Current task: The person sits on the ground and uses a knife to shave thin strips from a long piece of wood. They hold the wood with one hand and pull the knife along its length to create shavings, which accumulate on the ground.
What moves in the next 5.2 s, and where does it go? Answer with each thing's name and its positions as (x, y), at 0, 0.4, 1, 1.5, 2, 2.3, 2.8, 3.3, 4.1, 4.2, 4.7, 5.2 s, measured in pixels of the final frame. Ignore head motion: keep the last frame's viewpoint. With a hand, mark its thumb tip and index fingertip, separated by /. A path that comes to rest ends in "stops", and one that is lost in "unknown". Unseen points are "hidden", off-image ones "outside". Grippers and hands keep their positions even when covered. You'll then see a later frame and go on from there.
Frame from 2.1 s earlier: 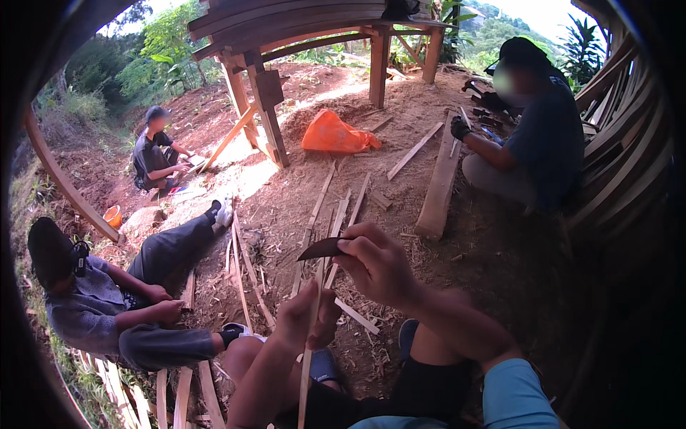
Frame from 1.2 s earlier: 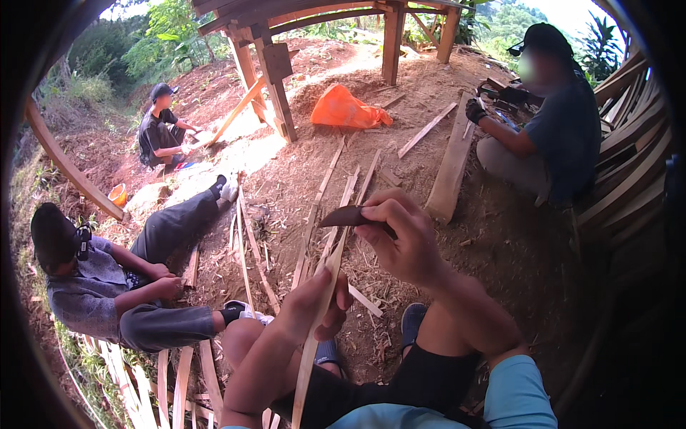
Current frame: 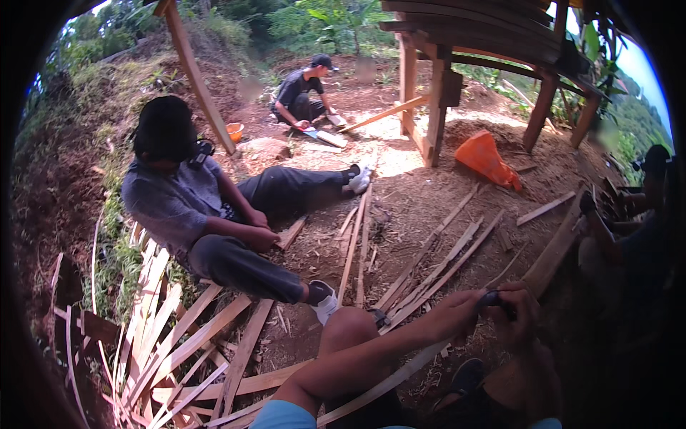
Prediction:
small curved knife with dark handle: (496, 300) (503, 279) (505, 283) (520, 278) (523, 281) (520, 284) (528, 283) (518, 295) (529, 272) (521, 287) (517, 287) (524, 274)
long thin wood strip with tapered tip: (422, 358) (426, 345) (432, 354) (436, 364) (438, 364) (435, 364) (432, 363) (427, 372) (439, 352) (438, 358) (441, 358) (442, 351)
left hand: (481, 291)/(484, 312) (468, 306)/(467, 311) (478, 307)/(482, 322) (499, 313)/(497, 316) (496, 316)/(503, 305) (491, 311)/(495, 319) (489, 309)/(491, 326) (491, 312)/(491, 335) (475, 303)/(480, 328) (476, 306)/(479, 331) (483, 305)/(485, 329) (479, 299)/(482, 324)
right hand: (491, 309)/(504, 297) (496, 293)/(507, 286) (501, 291)/(514, 287) (521, 292)/(526, 284) (521, 292)/(527, 285) (523, 295)/(528, 290) (523, 288)/(532, 286) (519, 304)/(524, 292) (527, 281)/(536, 275) (519, 295)/(527, 289) (526, 287)/(532, 282) (520, 288)/(528, 280)

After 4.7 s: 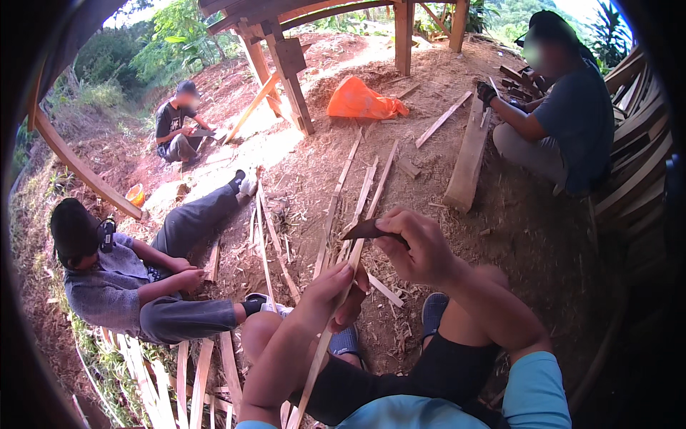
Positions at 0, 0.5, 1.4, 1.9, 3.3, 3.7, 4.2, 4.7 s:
small curved knife with dark handle: (375, 228) (378, 212) (382, 214) (374, 215) (375, 215) (374, 207) (383, 203) (375, 217)
long thin wood strip with tapered tip: (327, 332) (320, 327) (329, 319) (320, 319) (323, 315) (327, 313) (328, 314) (328, 322)
left hand: (346, 263)/(365, 285) (335, 261)/(356, 283) (343, 257)/(362, 279) (342, 248)/(361, 266) (340, 250)/(357, 266) (347, 248)/(360, 263) (348, 252)/(364, 270) (349, 251)/(366, 270)
right hand: (387, 225)/(393, 215) (381, 228)/(387, 216) (382, 225)/(387, 214) (381, 216)/(388, 205) (376, 238)/(379, 226) (379, 219)/(385, 211) (382, 221)/(388, 215) (380, 225)/(386, 214)

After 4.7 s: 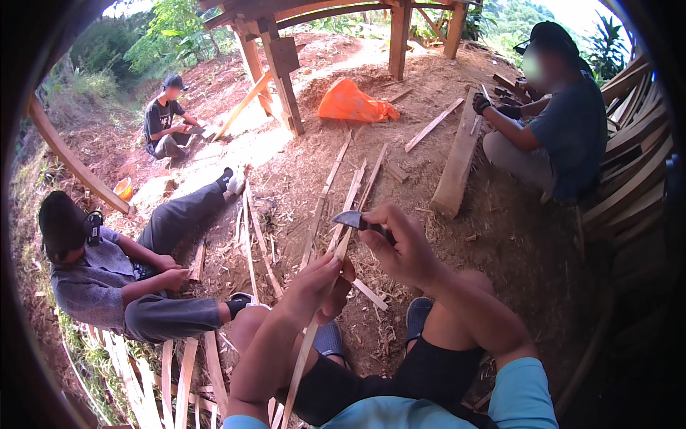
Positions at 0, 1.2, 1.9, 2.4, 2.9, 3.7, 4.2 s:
small curved knife with dark handle: (361, 222) (370, 208) (364, 213) (360, 218) (411, 180) (391, 188) (366, 234)
left hand: (334, 255)/(351, 275) (331, 255)/(349, 278) (326, 259)/(343, 281) (324, 260)/(344, 284) (337, 272)/(352, 295) (342, 269)/(351, 291) (331, 267)/(347, 289)
right hand: (366, 231)/(372, 220) (369, 225)/(375, 216) (361, 229)/(368, 220) (364, 225)/(371, 214) (407, 190)/(413, 185) (399, 189)/(404, 182) (368, 244)/(374, 230)

